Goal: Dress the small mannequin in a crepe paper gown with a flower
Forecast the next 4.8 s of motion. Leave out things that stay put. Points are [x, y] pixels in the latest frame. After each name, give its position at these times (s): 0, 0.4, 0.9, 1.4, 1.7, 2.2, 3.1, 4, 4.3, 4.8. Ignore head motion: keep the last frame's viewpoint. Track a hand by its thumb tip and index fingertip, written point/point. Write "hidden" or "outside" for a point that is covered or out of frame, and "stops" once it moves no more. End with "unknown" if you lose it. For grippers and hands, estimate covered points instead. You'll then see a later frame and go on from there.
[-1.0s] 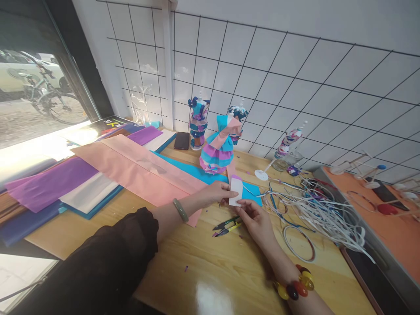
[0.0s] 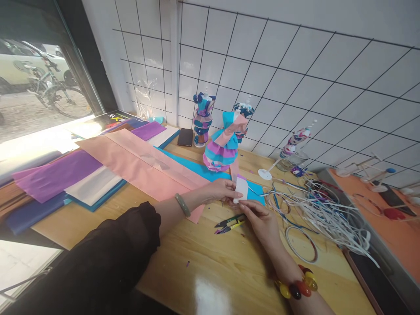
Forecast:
small white and purple paper piece: [241, 189] [241, 186] [241, 187] [241, 188] [242, 188] [244, 191] [245, 194] [251, 186] [249, 189] [249, 190]
narrow pink crepe paper strip: [234, 170] [234, 169] [234, 169] [234, 170] [234, 169] [234, 168] [237, 173] [237, 174] [237, 174] [223, 176]
left hand: [245, 197]/[240, 197] [241, 204]/[244, 196] [240, 206]/[245, 196] [240, 209]/[244, 196] [238, 208]/[245, 192] [240, 205]/[243, 168] [246, 203]/[242, 200] stops
right hand: [241, 206]/[239, 204] [242, 204]/[239, 204] [241, 204]/[241, 204] [241, 204]/[241, 201] [241, 206]/[238, 201] [244, 205]/[240, 202] [245, 203]/[243, 199] [249, 202]/[248, 198] stops

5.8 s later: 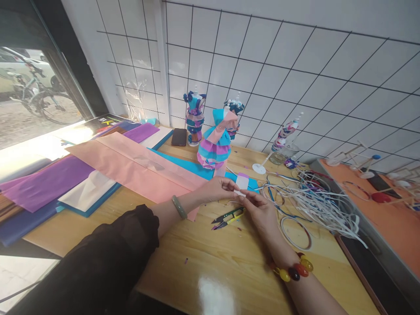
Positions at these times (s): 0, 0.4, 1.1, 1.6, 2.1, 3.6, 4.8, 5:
narrow pink crepe paper strip: [220, 171] [220, 170] [221, 171] [236, 165] [240, 170] stops

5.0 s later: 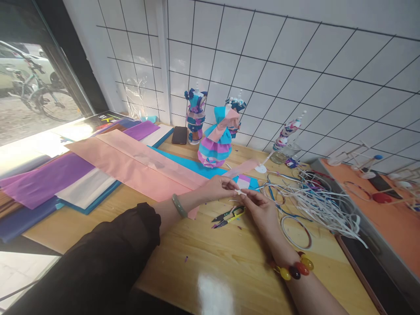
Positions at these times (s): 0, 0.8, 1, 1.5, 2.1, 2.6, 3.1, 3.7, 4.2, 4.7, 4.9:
small white and purple paper piece: [242, 185] [240, 189] [240, 187] [239, 189] [242, 185] [242, 186] [242, 186] [240, 188] [238, 191] stops

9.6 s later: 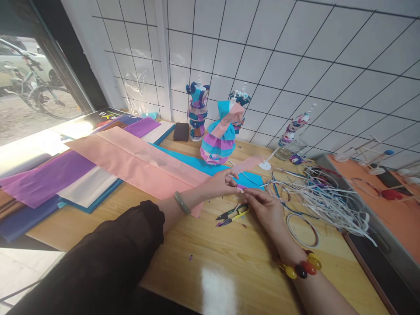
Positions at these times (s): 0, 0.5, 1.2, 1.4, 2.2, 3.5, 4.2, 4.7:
left hand: [244, 193]/[238, 180] [243, 192]/[241, 190] [242, 191]/[241, 192] [242, 191]/[241, 192] stops

